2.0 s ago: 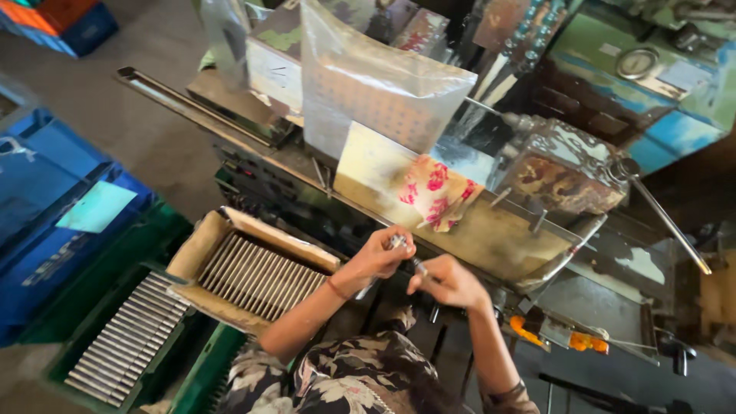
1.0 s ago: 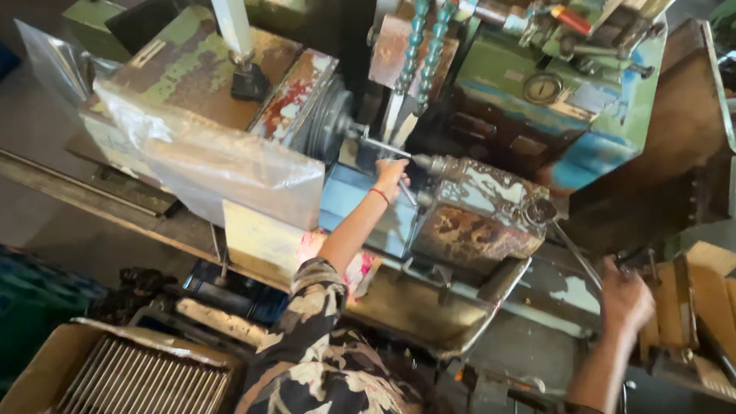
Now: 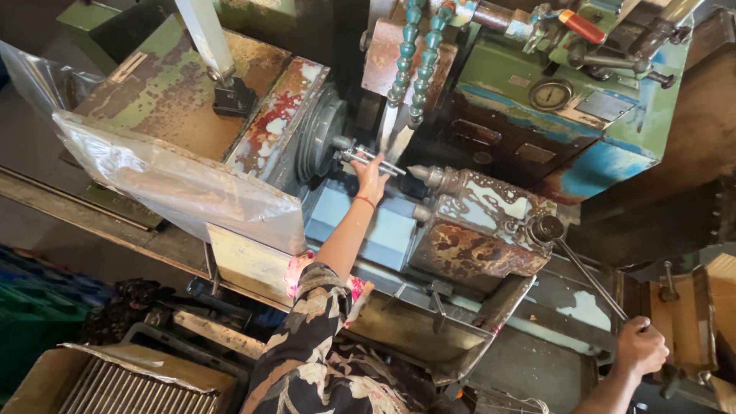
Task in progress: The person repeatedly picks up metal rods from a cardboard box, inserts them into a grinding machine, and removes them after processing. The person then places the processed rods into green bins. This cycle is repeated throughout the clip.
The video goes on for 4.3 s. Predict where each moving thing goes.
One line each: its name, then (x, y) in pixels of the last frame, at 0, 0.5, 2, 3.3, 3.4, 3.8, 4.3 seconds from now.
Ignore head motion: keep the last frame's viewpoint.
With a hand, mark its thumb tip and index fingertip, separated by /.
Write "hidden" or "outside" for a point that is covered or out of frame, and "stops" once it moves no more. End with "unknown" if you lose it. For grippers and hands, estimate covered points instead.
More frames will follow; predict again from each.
steel rod: (370, 164) (368, 163) (137, 409) (115, 361) (119, 361) hidden hidden
metal ring clamp with screw: (345, 155) (345, 153) (139, 374) (177, 356) (212, 362) (279, 372) (281, 393)
long steel tailstock lever: (591, 279) (599, 295) hidden hidden hidden hidden hidden
left hand: (383, 150)/(363, 145) (380, 145)/(362, 143) (157, 352)/(162, 372) (147, 345)/(140, 333) (151, 347)/(144, 332) (106, 409)/(110, 410) outside
right hand: (647, 311)/(637, 327) (632, 341)/(641, 343) (186, 349)/(190, 362) (222, 345)/(224, 336) (253, 352)/(256, 343) (312, 368)/(316, 358) (315, 387)/(319, 378)

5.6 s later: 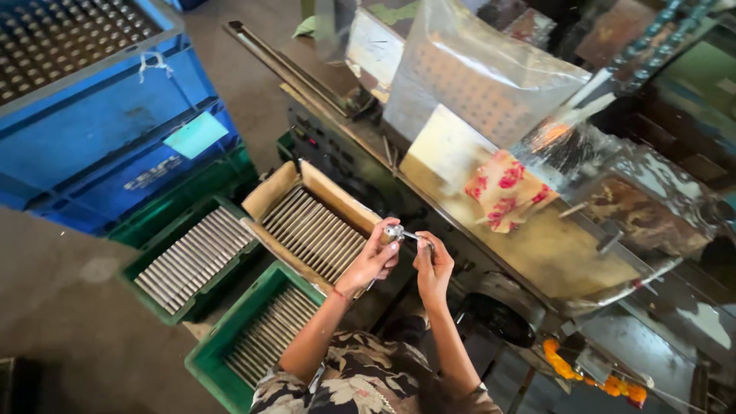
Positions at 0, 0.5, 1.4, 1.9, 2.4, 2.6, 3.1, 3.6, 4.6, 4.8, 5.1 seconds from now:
steel rod: (383, 245) (384, 278) (417, 269) (425, 274) (418, 286) (414, 301) (349, 284) (367, 272) (447, 226) (522, 191) (559, 164)
metal ring clamp with screw: (400, 232) (417, 258) (432, 259) (449, 254) (447, 254) (442, 268) (340, 250) (363, 232) (479, 190) (552, 156) (553, 134)
left hand: (397, 245)/(399, 223) (421, 267)/(418, 248) (450, 266)/(442, 259) (461, 260)/(454, 257) (463, 260)/(453, 260) (453, 270)/(445, 270) (336, 241)/(339, 253) (355, 227)/(356, 238) (488, 198)/(484, 198) (558, 159)/(553, 161) (573, 124)/(557, 124)
right hand: (421, 241)/(418, 235) (438, 256)/(427, 265) (450, 280)/(456, 272) (456, 300)/(464, 314) (463, 289)/(476, 310) (452, 300)/(461, 313) (449, 309)/(449, 327) (467, 284)/(467, 302) (622, 259)/(617, 275) (734, 274)/(725, 289) outside

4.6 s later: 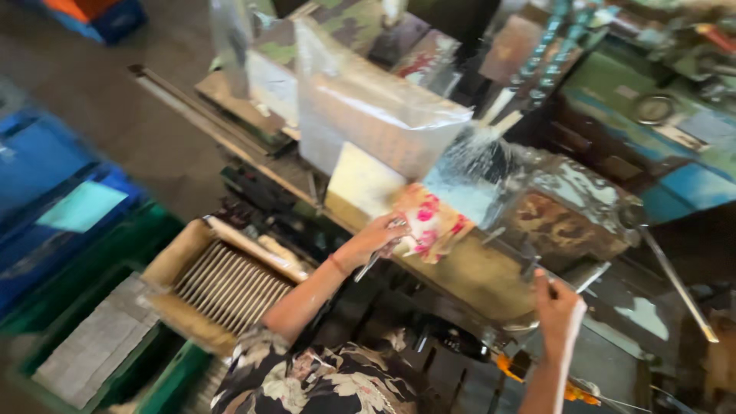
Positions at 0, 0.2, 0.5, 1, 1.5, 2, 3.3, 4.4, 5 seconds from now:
steel rod: hidden hidden hidden (476, 141) (494, 154) (474, 150) (464, 178) (314, 273) (291, 290)
steel rod: (370, 263) (443, 216) (481, 180) (478, 165) (494, 145) (484, 147) (498, 129) hidden hidden
metal ring clamp with screw: hidden hidden hidden (457, 129) (476, 129) (459, 134) (474, 149) (290, 273) (277, 289)
metal ring clamp with screw: (397, 222) (465, 178) (472, 151) (471, 140) (488, 129) (471, 130) (476, 119) hidden hidden
long steel tailstock lever: (679, 282) (679, 282) (680, 261) (679, 267) (685, 264) (682, 265) stops
small flat metal gauge: (530, 267) (530, 267) (530, 267) (530, 267) (530, 267) (530, 267) (530, 267) (367, 275) (294, 300)
left hand: (409, 228)/(406, 228) (474, 179)/(470, 181) (490, 139)/(477, 140) (484, 136)/(476, 129) (501, 133)/(489, 126) (488, 135)/(471, 128) (474, 151)/(474, 164) (281, 247)/(281, 247) (265, 265)/(262, 265)
right hand: (541, 274)/(541, 288) (644, 274)/(640, 287) (699, 300)/(709, 319) (702, 320)/(689, 343) (719, 332)/(707, 340) (721, 334)/(702, 349) (656, 372)/(646, 375) (381, 267)/(378, 272) (312, 282)/(314, 286)

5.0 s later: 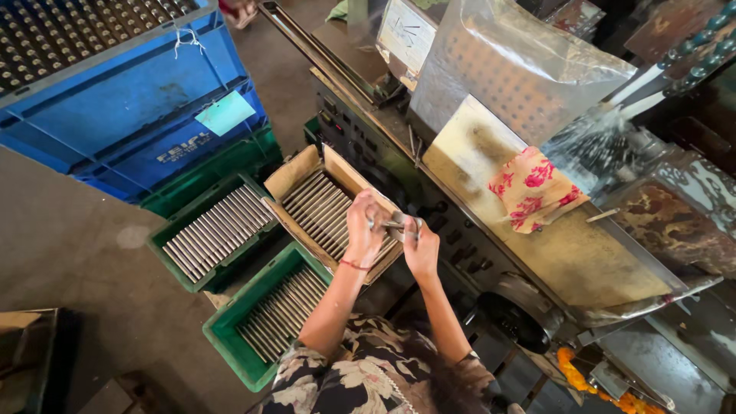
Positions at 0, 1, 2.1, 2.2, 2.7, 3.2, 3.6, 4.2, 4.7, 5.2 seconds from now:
steel rod: (386, 224) (371, 220) (380, 232) (374, 223) (375, 256) (319, 204) hidden hidden hidden hidden
steel rod: hidden hidden hidden hidden hidden hidden hidden hidden (336, 259) (439, 253)
metal ring clamp with screw: (375, 221) (352, 197) (388, 230) (382, 221) (412, 195) (469, 229) (466, 254) (460, 280) (433, 251) (459, 246)
small flat metal gauge: (401, 227) (642, 241) (646, 255) stops
left hand: (368, 198)/(366, 197) (366, 188)/(367, 195) (401, 217)/(389, 225) (396, 208)/(388, 221) (394, 226)/(391, 224) (327, 208)/(325, 202) (309, 271)/(298, 271) (314, 273)/(306, 271) (333, 268)/(329, 261) (445, 252)/(454, 235)
right hand: (409, 221)/(407, 226) (630, 234)/(637, 250) (416, 220)/(405, 225) (410, 219)/(402, 219) (429, 206)/(427, 206) (488, 242)/(487, 241) (485, 267)/(484, 265) (477, 292)/(478, 288) (449, 264)/(450, 258) (477, 262)/(474, 254)

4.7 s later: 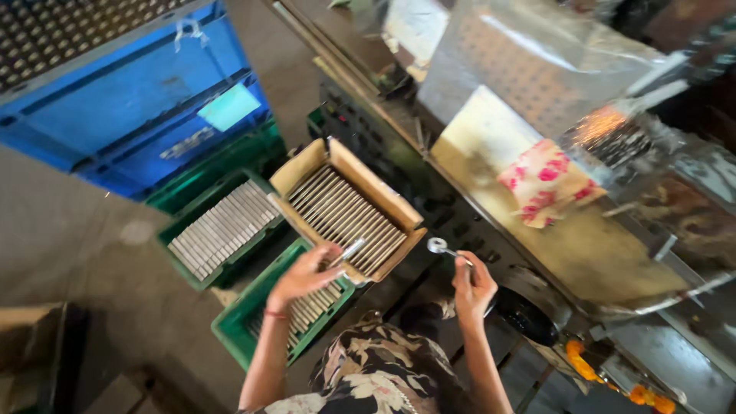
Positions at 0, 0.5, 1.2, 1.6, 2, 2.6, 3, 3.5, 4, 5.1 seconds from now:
steel rod: hidden hidden hidden hidden hidden hidden hidden (617, 113) (597, 128) (592, 115)
steel rod: (344, 255) (448, 248) (470, 246) (475, 269) (468, 282) (473, 281) (532, 231) (593, 150) (590, 151) (602, 118)
metal ring clamp with screw: (443, 247) (470, 241) (482, 247) (487, 271) (497, 279) (520, 265) (592, 218) (601, 118) (598, 122) (587, 98)
metal ring clamp with screw: hidden hidden hidden hidden hidden hidden hidden (597, 95) (585, 106) (573, 101)
left hand: (340, 265)/(337, 258) (456, 248)/(464, 230) (497, 262)/(489, 252) (508, 284)/(498, 276) (511, 292)/(506, 286) (538, 273)/(527, 271) (606, 220)/(603, 223) (625, 113)/(618, 108) (617, 116)/(607, 110) (618, 107)/(590, 93)
right hand: (460, 260)/(461, 254) (489, 258)/(486, 250) (503, 273)/(496, 276) (500, 297)/(512, 295) (501, 319)/(500, 311) (523, 297)/(513, 313) (598, 265)/(599, 275) outside outside outside

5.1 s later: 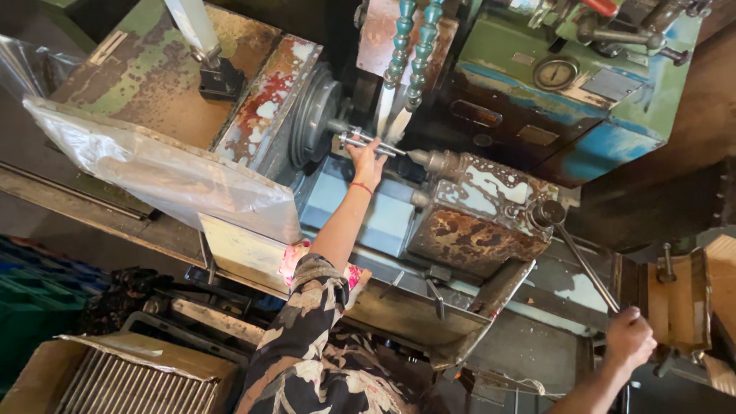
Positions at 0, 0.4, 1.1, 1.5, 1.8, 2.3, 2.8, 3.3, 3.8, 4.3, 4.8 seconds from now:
steel rod: (366, 146) (367, 147) (322, 329) (271, 344) (263, 346) (264, 346) (258, 350) (266, 327) (289, 320) (302, 321) (328, 312)
metal ring clamp with screw: (343, 139) (344, 138) (328, 326) (274, 339) (265, 341) (267, 341) (261, 346) (269, 323) (293, 315) (307, 316) (332, 306)
left hand: (381, 134)/(356, 125) (376, 131)/(359, 128) (339, 334)/(341, 332) (282, 342)/(281, 336) (272, 344)/(273, 339) (274, 344)/(274, 342) (268, 349)/(269, 345) (278, 325)/(279, 326) (299, 318)/(298, 316) (309, 324)/(309, 317) (336, 313)/(332, 308)
right hand: (640, 302)/(629, 316) (631, 318)/(634, 322) (338, 354)/(343, 340) (407, 354)/(402, 348) (428, 345)/(420, 336) (419, 357)/(405, 344) (424, 361)/(416, 354) (427, 342)/(414, 332) (448, 361)/(433, 353) (521, 401)/(493, 381) (347, 333)/(354, 312)

